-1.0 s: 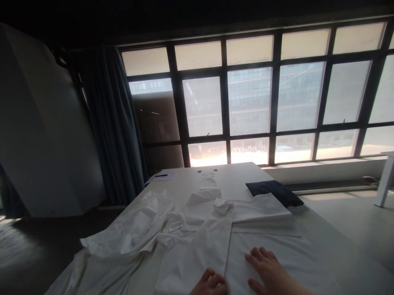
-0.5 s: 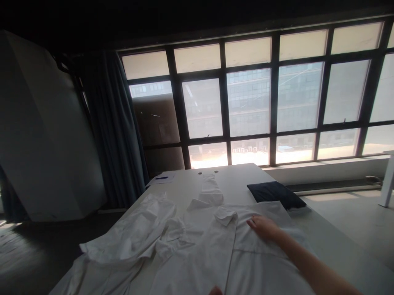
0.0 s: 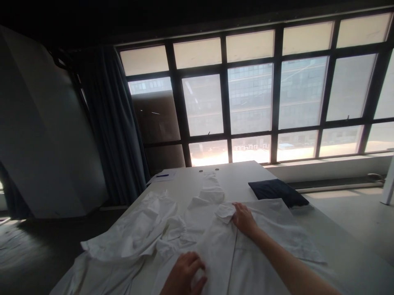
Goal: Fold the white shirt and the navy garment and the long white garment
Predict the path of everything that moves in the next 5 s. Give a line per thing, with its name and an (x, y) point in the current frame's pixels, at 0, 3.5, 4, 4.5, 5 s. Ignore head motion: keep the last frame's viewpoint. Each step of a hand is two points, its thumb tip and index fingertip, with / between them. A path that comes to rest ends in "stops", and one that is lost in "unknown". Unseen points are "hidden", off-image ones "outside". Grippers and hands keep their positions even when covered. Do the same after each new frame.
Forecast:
white shirt: (233, 247) (229, 254) stops
left hand: (205, 280)/(206, 270) outside/(199, 277) outside/(183, 262) (175, 258)/(171, 269) (169, 263)/(164, 273)
right hand: (236, 216)/(233, 205) (232, 235)/(232, 220) (211, 282)/(212, 272) outside outside

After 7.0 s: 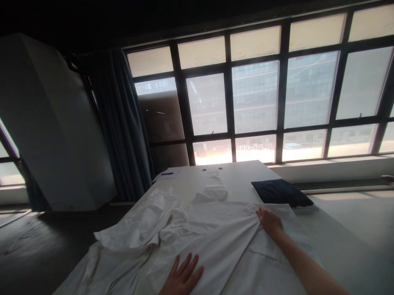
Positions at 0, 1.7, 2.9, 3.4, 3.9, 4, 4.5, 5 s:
white shirt: (229, 247) (233, 251) stops
right hand: (258, 210)/(260, 212) (253, 232)/(253, 219) (258, 228)/(259, 221) (241, 226)/(240, 227) stops

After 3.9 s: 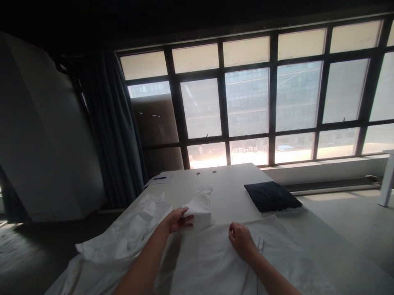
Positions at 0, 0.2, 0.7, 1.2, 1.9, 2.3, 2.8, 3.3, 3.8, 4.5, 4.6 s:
left hand: (191, 207)/(190, 209) (190, 217)/(188, 218) (195, 215)/(192, 217) (201, 208)/(198, 210) (171, 249)/(167, 249) (172, 232)/(169, 232) (170, 229)/(168, 233) (175, 233)/(174, 234) (173, 229)/(170, 232) (192, 226)/(195, 224) (197, 229)/(197, 223)
right hand: (232, 231)/(230, 233) (231, 232)/(230, 234) (231, 232)/(230, 233) (230, 231)/(229, 233) (225, 233)/(226, 239) (211, 233)/(209, 230) (209, 231)/(205, 223) (208, 231)/(206, 228) (210, 235)/(207, 227) (211, 231)/(213, 236) (208, 238)/(211, 238)

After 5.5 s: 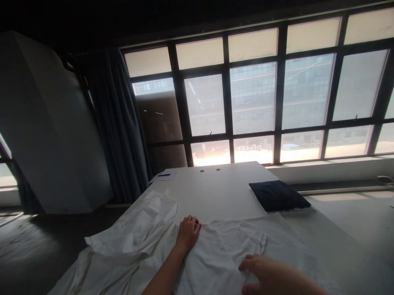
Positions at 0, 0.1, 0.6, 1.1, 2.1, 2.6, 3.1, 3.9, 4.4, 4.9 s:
white shirt: (228, 256) (227, 255) (229, 252) (228, 251) (228, 247) (231, 251) stops
left hand: (200, 224)/(199, 225) (199, 223)/(198, 224) (192, 215)/(190, 217) (182, 220)/(181, 221) (217, 246)/(213, 226) (213, 237)/(209, 224) (213, 238)/(209, 224) (217, 217)/(221, 216) (218, 212)/(219, 212) (207, 214)/(205, 207)
right hand: (248, 290)/(240, 271) (245, 276)/(241, 247) (246, 236)/(244, 226) (276, 222)/(275, 223) (247, 251)/(252, 255) (269, 288)/(268, 292) (268, 275)/(274, 281) (282, 269)/(282, 271) outside/(288, 288) outside/(286, 294)

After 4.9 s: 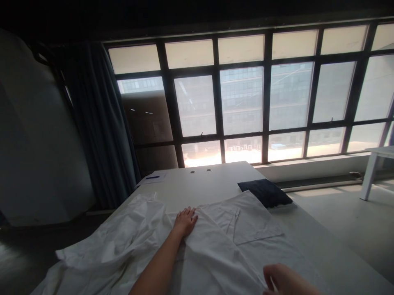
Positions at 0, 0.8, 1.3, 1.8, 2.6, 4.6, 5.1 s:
left hand: (196, 215)/(194, 209) (168, 215)/(166, 219) (167, 215)/(165, 220) (190, 225)/(190, 216) (204, 264)/(202, 240) unknown

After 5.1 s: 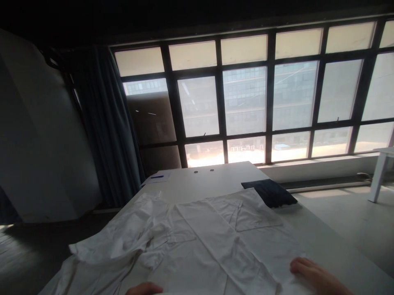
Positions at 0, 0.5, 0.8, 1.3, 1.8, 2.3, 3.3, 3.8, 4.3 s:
white shirt: (223, 244) (224, 237) (222, 236) (222, 236) (222, 236) (222, 236) (222, 233) (221, 235) (222, 238)
right hand: outside/(290, 272) (289, 235)/(288, 242) (282, 230)/(283, 233) (283, 228)/(284, 233) (287, 229)/(290, 238) (288, 230)/(290, 237) (236, 260)/(224, 246) (253, 248)/(252, 231) (274, 247)/(274, 231)

